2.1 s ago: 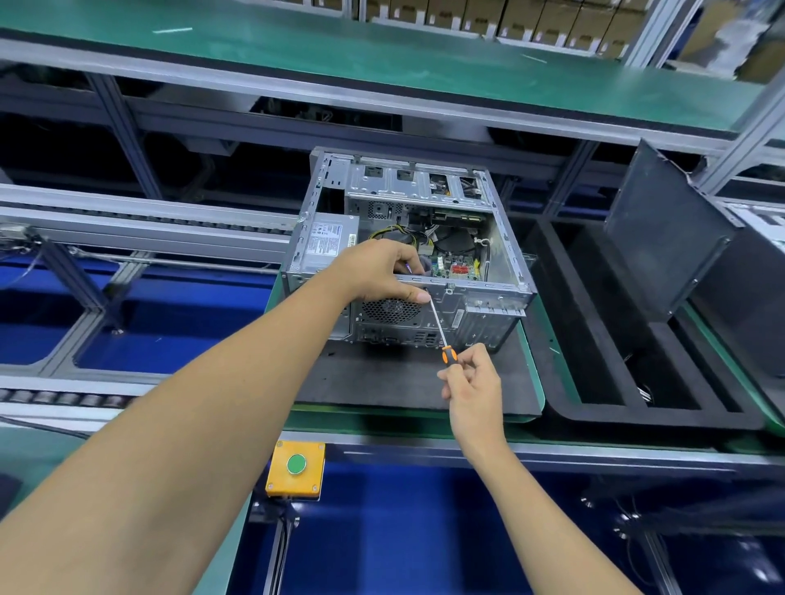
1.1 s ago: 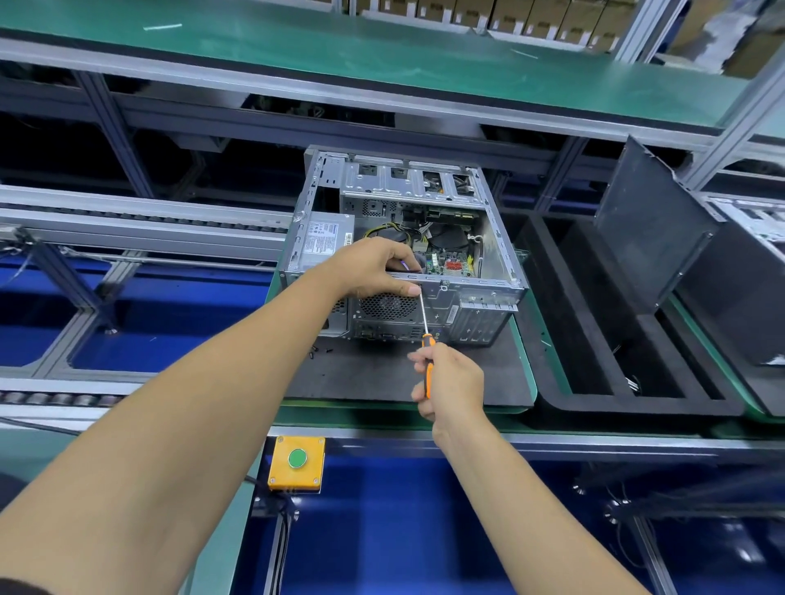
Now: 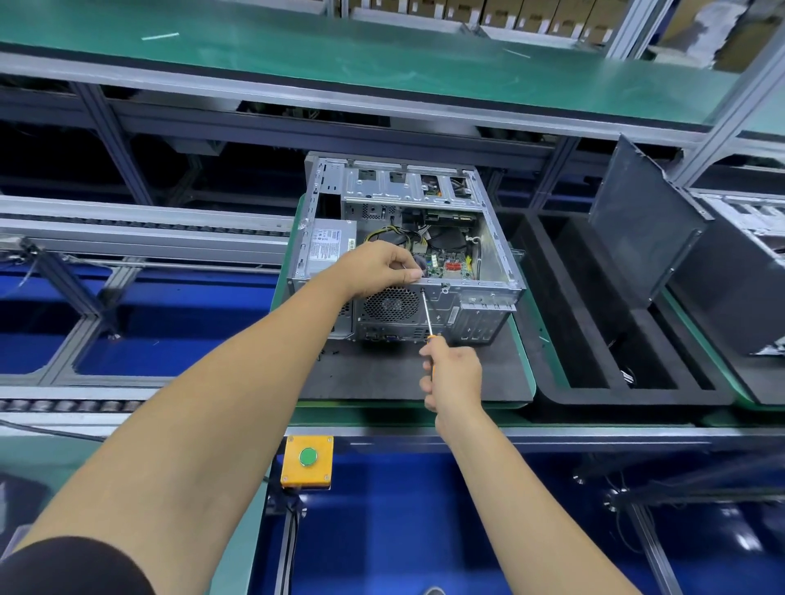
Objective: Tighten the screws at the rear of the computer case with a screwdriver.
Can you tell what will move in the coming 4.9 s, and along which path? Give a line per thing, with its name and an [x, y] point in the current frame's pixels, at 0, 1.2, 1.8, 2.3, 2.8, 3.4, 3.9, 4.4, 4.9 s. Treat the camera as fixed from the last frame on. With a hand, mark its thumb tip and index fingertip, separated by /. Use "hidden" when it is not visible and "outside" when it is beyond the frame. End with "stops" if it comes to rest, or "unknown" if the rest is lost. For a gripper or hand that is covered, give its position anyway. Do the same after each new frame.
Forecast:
right hand: [429, 351]/[431, 358] [420, 348]/[416, 356] [435, 352]/[425, 359] [428, 359]/[436, 365] [419, 356]/[433, 357] [417, 342]/[421, 349] [416, 344]/[416, 349] [408, 341]/[417, 348] [421, 345]/[429, 353]

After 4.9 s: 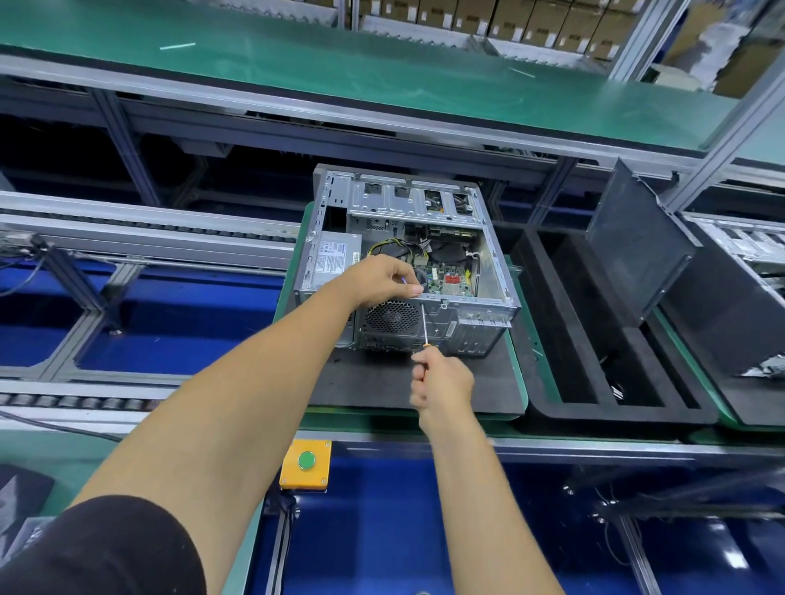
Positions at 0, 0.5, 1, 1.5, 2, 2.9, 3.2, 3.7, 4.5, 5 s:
orange and black screwdriver: [427, 345] [426, 348] [423, 351] [417, 350] [427, 346] [427, 345] [421, 352] [366, 392] [363, 404] [379, 393]
left hand: [422, 292]/[414, 296] [423, 291]/[414, 296] [422, 291]/[414, 295] [420, 292]/[415, 295] [420, 292]/[412, 296] [417, 294]/[412, 297] [419, 289]/[415, 295] [311, 377]/[300, 367] [330, 365]/[329, 366] [343, 356]/[348, 354]
right hand: [419, 359]/[426, 367] [421, 358]/[437, 357] [412, 358]/[412, 357] [402, 354]/[408, 361] [417, 361]/[421, 366] [413, 361]/[425, 356] [411, 383]/[412, 373] [366, 422]/[365, 417] [365, 423]/[368, 426] [381, 403]/[387, 408]

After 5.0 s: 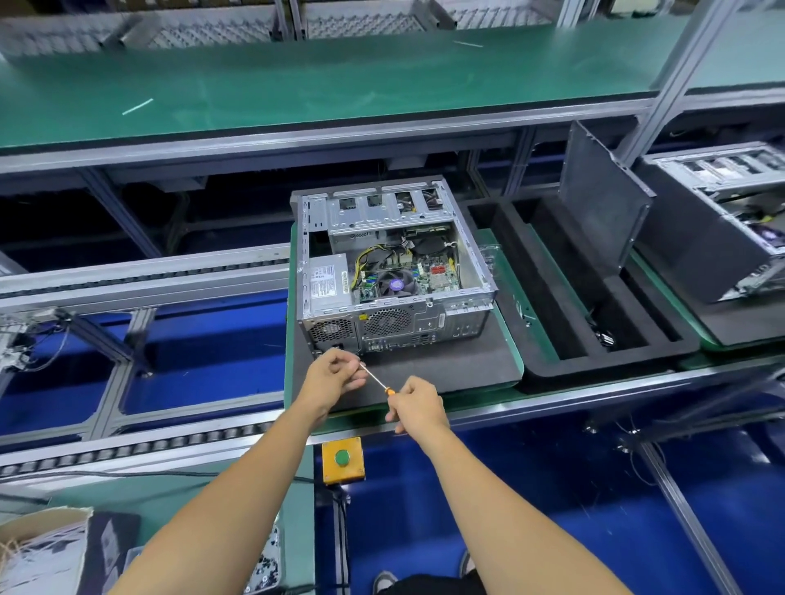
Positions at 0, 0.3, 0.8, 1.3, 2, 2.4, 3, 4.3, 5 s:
orange and black screwdriver: [389, 391] [404, 390] [425, 391] [436, 385] [421, 378] [391, 369] [379, 361] [372, 357] [374, 356]
left hand: [352, 365]/[356, 362] [365, 365]/[369, 362] [387, 362]/[393, 360] [403, 357]/[408, 360] [399, 335]/[409, 340] [374, 323]/[385, 328] [366, 317]/[377, 322] [364, 298]/[368, 304] [365, 296]/[369, 301]
right hand: [393, 399]/[398, 403] [407, 395]/[415, 401] [429, 399]/[437, 405] [442, 392]/[450, 395] [423, 394]/[432, 396] [390, 383]/[399, 385] [377, 374]/[385, 376] [374, 368]/[369, 377] [366, 369]/[362, 374]

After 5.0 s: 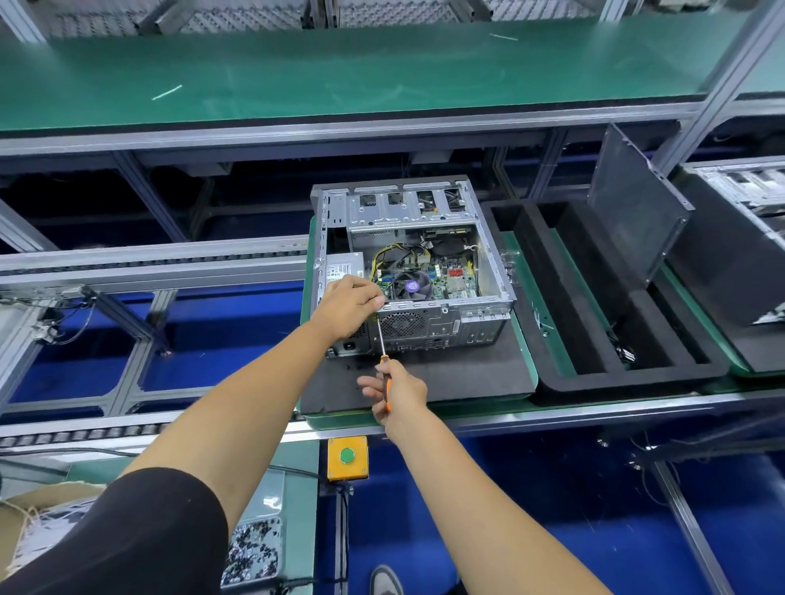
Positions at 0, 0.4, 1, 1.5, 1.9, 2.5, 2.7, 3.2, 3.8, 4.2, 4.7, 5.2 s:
right hand: [377, 372]/[372, 377] [382, 372]/[382, 379] [377, 373]/[383, 377] [372, 365]/[367, 374] [388, 365]/[392, 379] [389, 370]/[393, 381] [364, 364]/[366, 374] [373, 372]/[389, 370] [391, 365]/[400, 370] [380, 367]/[376, 372] [372, 372]/[381, 377] [379, 369]/[390, 364]

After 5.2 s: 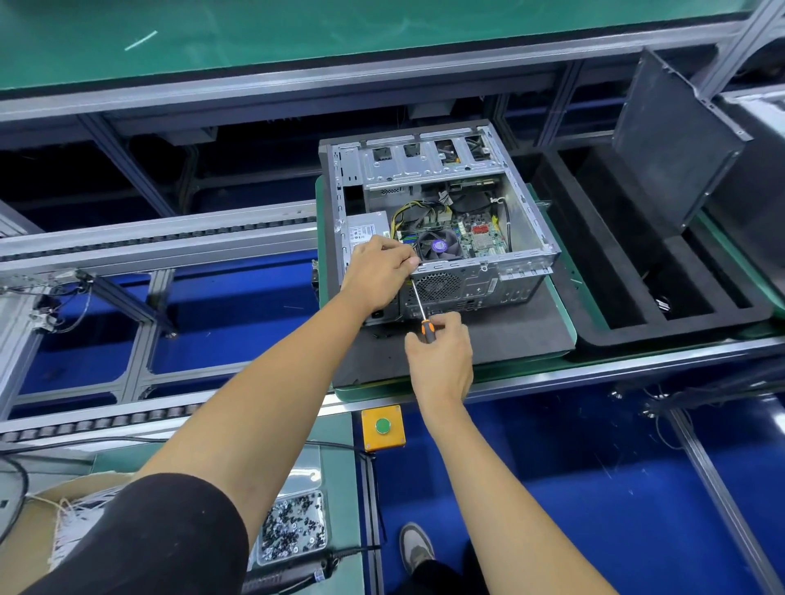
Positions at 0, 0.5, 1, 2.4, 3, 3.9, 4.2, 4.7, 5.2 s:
orange and black screwdriver: [426, 324] [418, 327] [423, 324] [427, 322] [427, 320] [423, 324] [420, 322] [435, 340] [435, 368]
left hand: [411, 256]/[414, 260] [412, 256]/[415, 262] [412, 256]/[415, 261] [412, 255]/[414, 261] [413, 255]/[415, 261] [411, 255]/[414, 262] [412, 255]/[414, 261] [411, 266]/[407, 244] [372, 337]/[366, 330]
right hand: [419, 335]/[431, 329] [416, 337]/[415, 335] [425, 332]/[437, 337] [422, 335]/[432, 338] [430, 330]/[427, 325] [414, 330]/[435, 327] [414, 338]/[427, 339] [432, 354]/[437, 353] [437, 374]/[442, 378]

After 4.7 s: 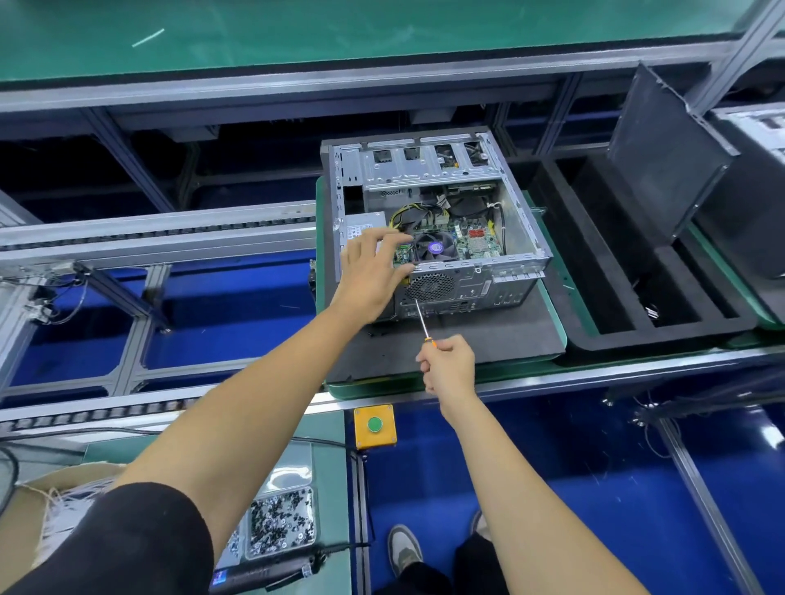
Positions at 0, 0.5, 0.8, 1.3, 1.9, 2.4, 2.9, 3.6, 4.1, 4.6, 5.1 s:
orange and black screwdriver: [429, 340] [428, 368] [425, 373] [428, 368] [444, 367] [471, 357] [465, 349] [462, 341] stops
left hand: [408, 266]/[404, 245] [367, 336]/[361, 328] [367, 331]/[363, 333] [386, 342]/[392, 340] [409, 326]/[418, 335] [456, 309]/[461, 322] [448, 307]/[455, 316] [449, 301]/[457, 311] [452, 310]/[459, 314] [453, 300]/[451, 303] [466, 249]/[438, 272]
right hand: [426, 353]/[430, 352] [430, 373]/[435, 378] [431, 380]/[435, 384] [433, 376]/[439, 380] [447, 375]/[455, 379] [472, 370]/[476, 373] [466, 358]/[469, 362] [461, 350]/[466, 351] [461, 342]/[459, 353] [461, 342]/[457, 357] [469, 346]/[462, 356]

